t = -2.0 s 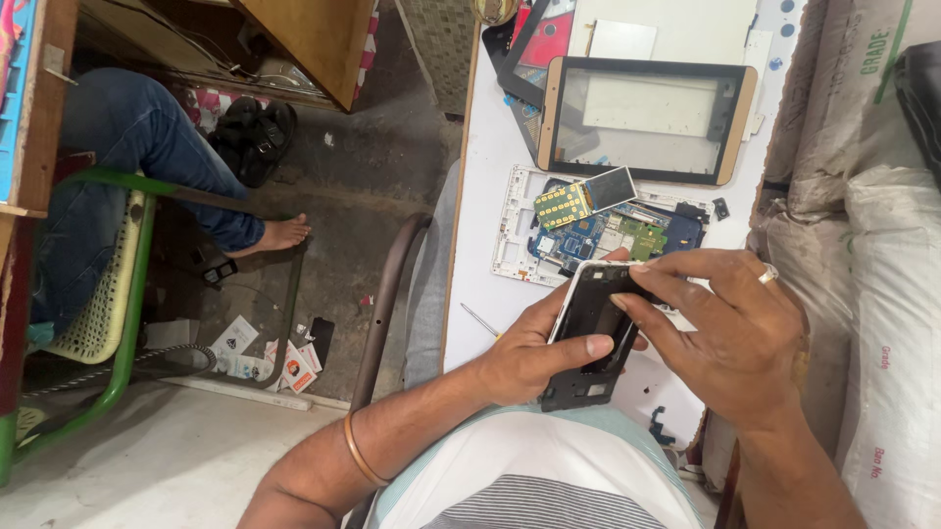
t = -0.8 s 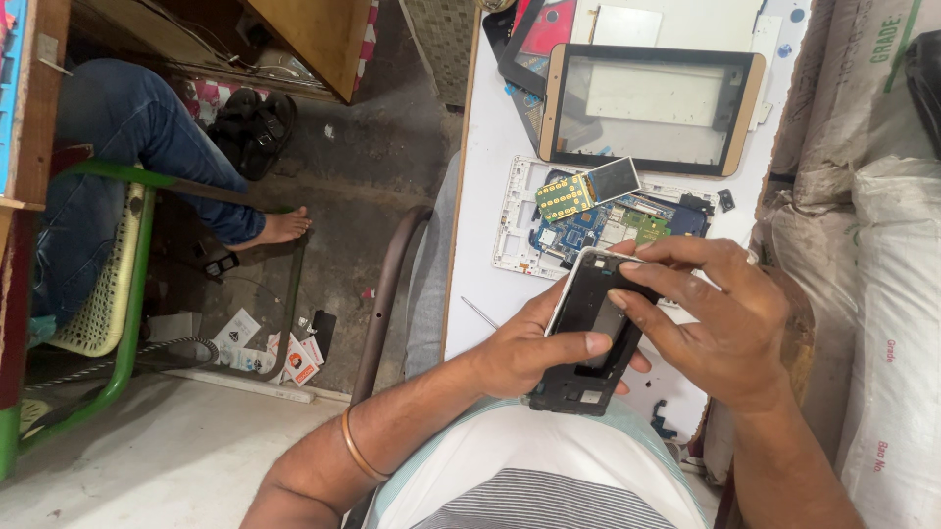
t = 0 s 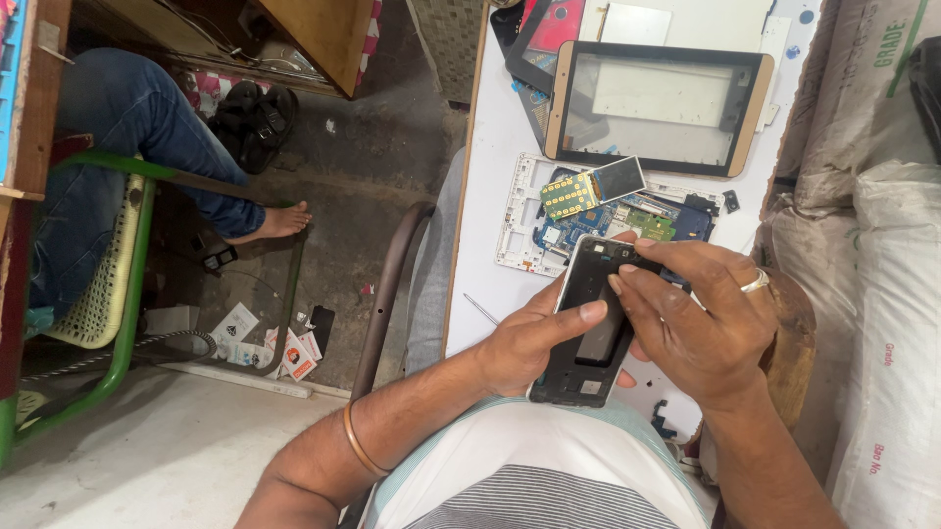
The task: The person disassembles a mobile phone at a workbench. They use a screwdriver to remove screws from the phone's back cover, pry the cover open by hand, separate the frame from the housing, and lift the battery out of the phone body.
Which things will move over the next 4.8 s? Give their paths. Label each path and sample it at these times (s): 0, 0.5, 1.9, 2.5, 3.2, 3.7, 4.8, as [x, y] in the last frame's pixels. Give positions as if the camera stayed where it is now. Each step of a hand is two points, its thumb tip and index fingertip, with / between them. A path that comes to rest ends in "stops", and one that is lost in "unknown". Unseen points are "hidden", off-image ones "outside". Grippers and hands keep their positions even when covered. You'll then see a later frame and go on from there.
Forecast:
white-edged phone body: [588, 320] [589, 322] [655, 282] [626, 290] [575, 332] [588, 314] [551, 288]
black phone inner frame: [590, 322] [590, 324] [655, 284] [626, 293] [572, 337] [592, 321] [551, 289]
black and yellow screwdriver: [490, 316] [490, 316] [490, 316] [490, 316] [490, 316] [490, 316] [708, 384]
left hand: [596, 304]/[629, 273] [604, 308]/[631, 260] [552, 283]/[578, 226] [531, 251]/[556, 235] [545, 347]/[550, 307] [567, 320]/[576, 293] [537, 249]/[540, 233]
right hand: [618, 273]/[633, 272] [623, 279]/[635, 280] [750, 285]/[742, 276] [724, 327]/[719, 290] [623, 354]/[630, 322] [634, 346]/[672, 309] [749, 392]/[712, 358]

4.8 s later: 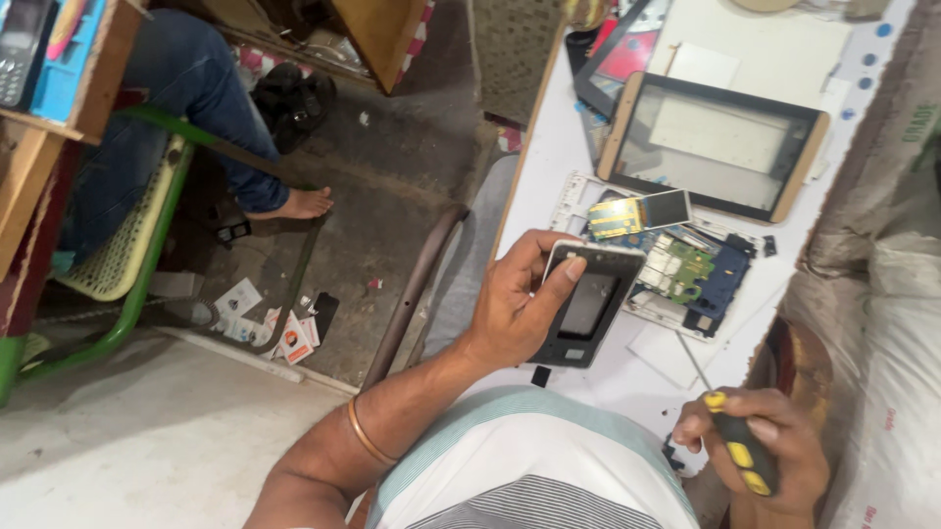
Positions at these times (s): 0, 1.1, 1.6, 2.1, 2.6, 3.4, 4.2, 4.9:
white-edged phone body: [584, 304] [619, 350] [616, 353] [606, 349] stops
black phone inner frame: [584, 306] [620, 355] [617, 357] [606, 353] stops
black and yellow screwdriver: [726, 420] [740, 430] [755, 366] [648, 423] [732, 396] [693, 415] [651, 414] [713, 416]
left hand: [577, 265]/[579, 250] [613, 335]/[620, 313] [607, 334]/[614, 315] [596, 318]/[595, 306] [607, 330]/[611, 316] [608, 321]/[607, 310] [608, 315]/[607, 304] [607, 324]/[605, 314]
right hand: [761, 435]/[727, 397] [681, 397]/[701, 376] [729, 367]/[720, 343] [619, 393]/[636, 382] [697, 389]/[701, 363] [652, 385]/[671, 369] [626, 377]/[638, 358] [675, 389]/[692, 366]

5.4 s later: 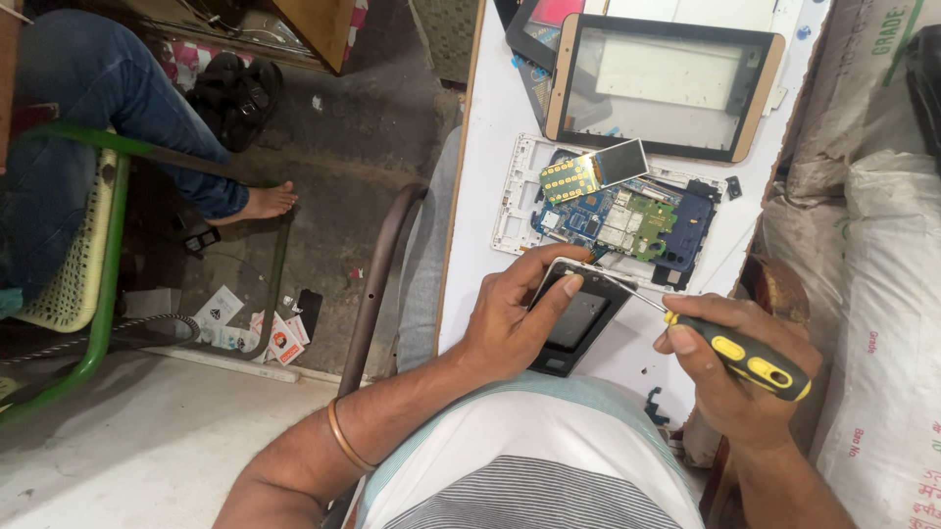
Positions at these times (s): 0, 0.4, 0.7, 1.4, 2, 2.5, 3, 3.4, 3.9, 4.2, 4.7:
white-edged phone body: [576, 316] [576, 315] [582, 323] [573, 319] [573, 316] [581, 310] [597, 303] [604, 259] [603, 267] [607, 280] [575, 220]
black phone inner frame: [578, 319] [578, 318] [583, 327] [574, 321] [573, 319] [581, 310] [597, 303] [604, 259] [603, 267] [607, 280] [575, 220]
black and yellow screwdriver: [710, 338] [688, 338] [714, 325] [679, 348] [646, 340] [661, 324] [695, 311] [712, 316] [713, 307] [724, 295] [672, 307]
left hand: [573, 283]/[584, 253] [575, 282]/[582, 258] [581, 303]/[587, 280] [569, 291]/[573, 272] [573, 284]/[574, 266] [559, 254]/[574, 221] [532, 263]/[543, 266] [515, 254]/[522, 269] [554, 322]/[551, 325] [562, 346]/[559, 338] [574, 293]/[576, 285]
right hand: [674, 326]/[676, 299] [651, 328]/[661, 299] [670, 323]/[665, 298] [639, 335]/[643, 308] [612, 322]/[628, 300] [628, 325]/[631, 289] [666, 309]/[660, 290] [681, 308]/[659, 284] [681, 290]/[675, 261] [680, 277]/[682, 260] [644, 295]/[624, 287]

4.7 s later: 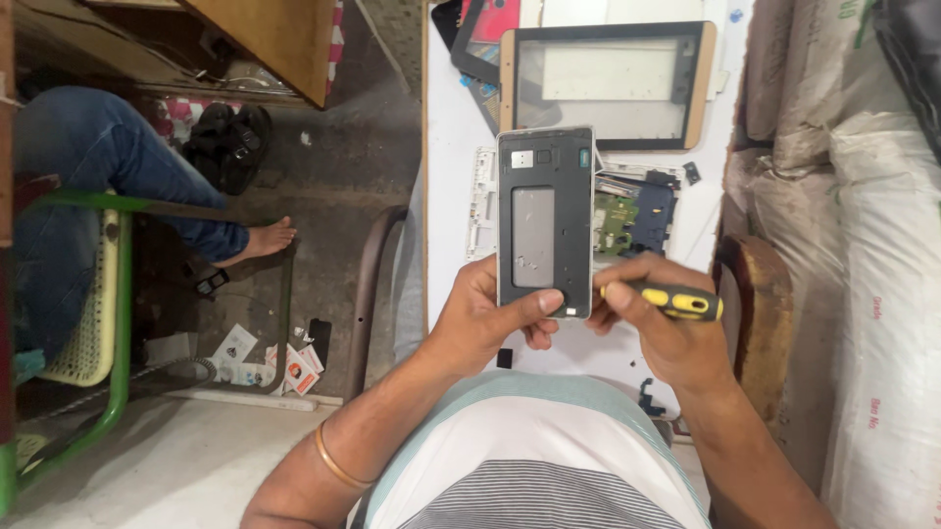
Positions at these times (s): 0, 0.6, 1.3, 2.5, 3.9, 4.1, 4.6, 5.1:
white-edged phone body: [545, 223] [537, 221] [559, 328] [573, 292] [575, 306] [568, 316] [557, 315] [559, 318]
black phone inner frame: [545, 223] [537, 221] [559, 334] hidden [581, 313] [570, 321] [559, 320] [561, 322]
black and yellow screwdriver: [650, 297] [641, 298] [665, 300] [662, 404] [690, 318] [657, 338] [609, 381] [792, 278]
left hand: [552, 295]/[556, 286] [553, 281]/[547, 253] [563, 371]/[561, 283] [573, 310]/[573, 285] [583, 315]/[580, 293] [572, 306]/[572, 283] [563, 296]/[564, 281] [564, 299]/[568, 282]
right hand: [620, 288]/[603, 282] [593, 292]/[593, 302] [609, 330]/[624, 333] [615, 365]/[640, 347] [629, 324]/[629, 305] [611, 328]/[608, 307] [575, 338]/[580, 320] [733, 270]/[740, 253]

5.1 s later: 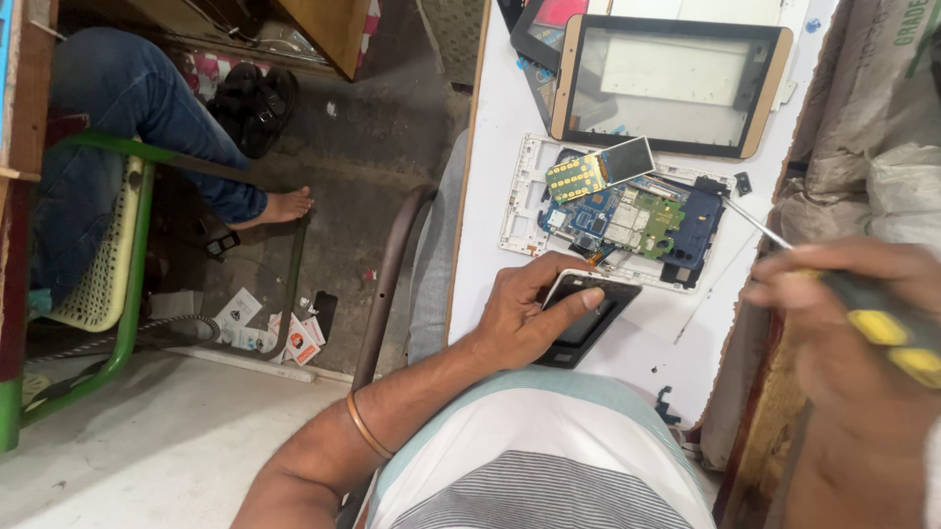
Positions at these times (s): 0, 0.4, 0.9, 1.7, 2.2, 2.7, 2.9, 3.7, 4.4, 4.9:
white-edged phone body: [584, 316] [591, 316] [592, 323] [581, 309] [577, 308] [583, 316] [581, 313] [573, 285] [541, 261] [558, 291]
black phone inner frame: [585, 320] [591, 325] [590, 331] [581, 312] [579, 311] [584, 319] [582, 316] [573, 285] [541, 261] [568, 302]
black and yellow screwdriver: [845, 300] [670, 306] [667, 316] [677, 289] [680, 334] [687, 335] [668, 330] [689, 323] [597, 292] hidden
left hand: [591, 297]/[597, 280] [595, 306]/[603, 284] [577, 296]/[591, 287] [581, 277]/[592, 254] [578, 275]/[586, 257] [586, 285]/[589, 266] [582, 281]/[586, 266] [530, 221]/[553, 218] [477, 189]/[570, 204] [500, 204]/[576, 236]
right hand: [782, 286]/[792, 269] [620, 299]/[633, 276] [616, 310]/[629, 289] [631, 283]/[654, 253] [641, 318]/[658, 289] [644, 317]/[649, 292] [637, 317]/[639, 295] [645, 304]/[665, 284] [609, 334]/[612, 304] [573, 384]/[555, 326]

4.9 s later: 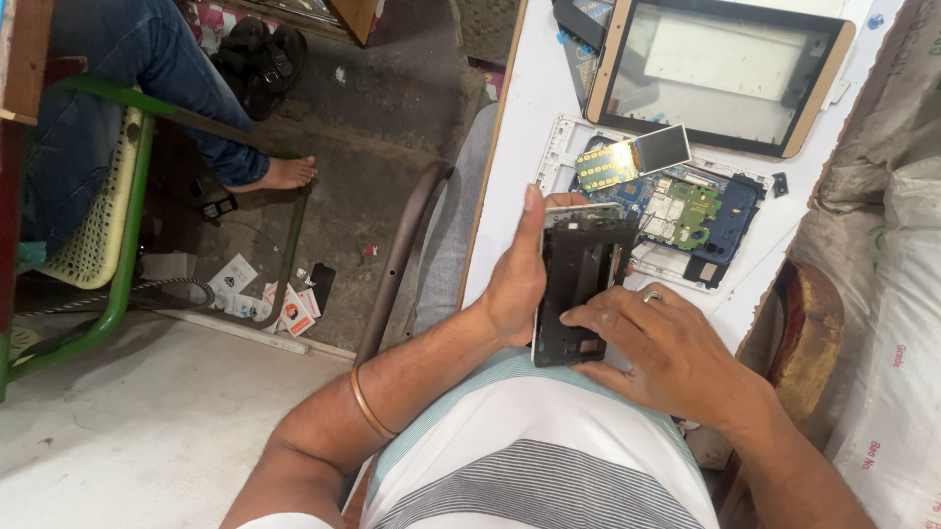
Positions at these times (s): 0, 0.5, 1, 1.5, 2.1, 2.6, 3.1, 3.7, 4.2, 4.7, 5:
white-edged phone body: [575, 282] [579, 287] [578, 290] [581, 296] [581, 294] [578, 301] [581, 310] [601, 325] [578, 292] [571, 257] [567, 247]
black phone inner frame: [584, 294] [588, 309] [593, 307] [589, 300] [586, 301] [590, 309] [589, 320] [601, 334] [578, 292] [571, 257] [567, 247]
left hand: [523, 187]/[597, 226] [514, 194]/[609, 206] [532, 200]/[627, 206] [537, 201]/[627, 209] [546, 203]/[622, 202] [576, 227]/[619, 204] [593, 262]/[625, 213] [605, 308]/[653, 251] [573, 226]/[608, 201] [557, 197]/[590, 157] [549, 185]/[575, 147]
right hand: [581, 377]/[568, 317] [614, 404]/[590, 333] [616, 413]/[592, 333] [606, 400]/[586, 324] [601, 405]/[579, 323] [611, 410]/[588, 334] [605, 417]/[587, 348] [642, 411]/[601, 364] [591, 382]/[592, 311] [618, 327]/[606, 327] [633, 316]/[605, 320]

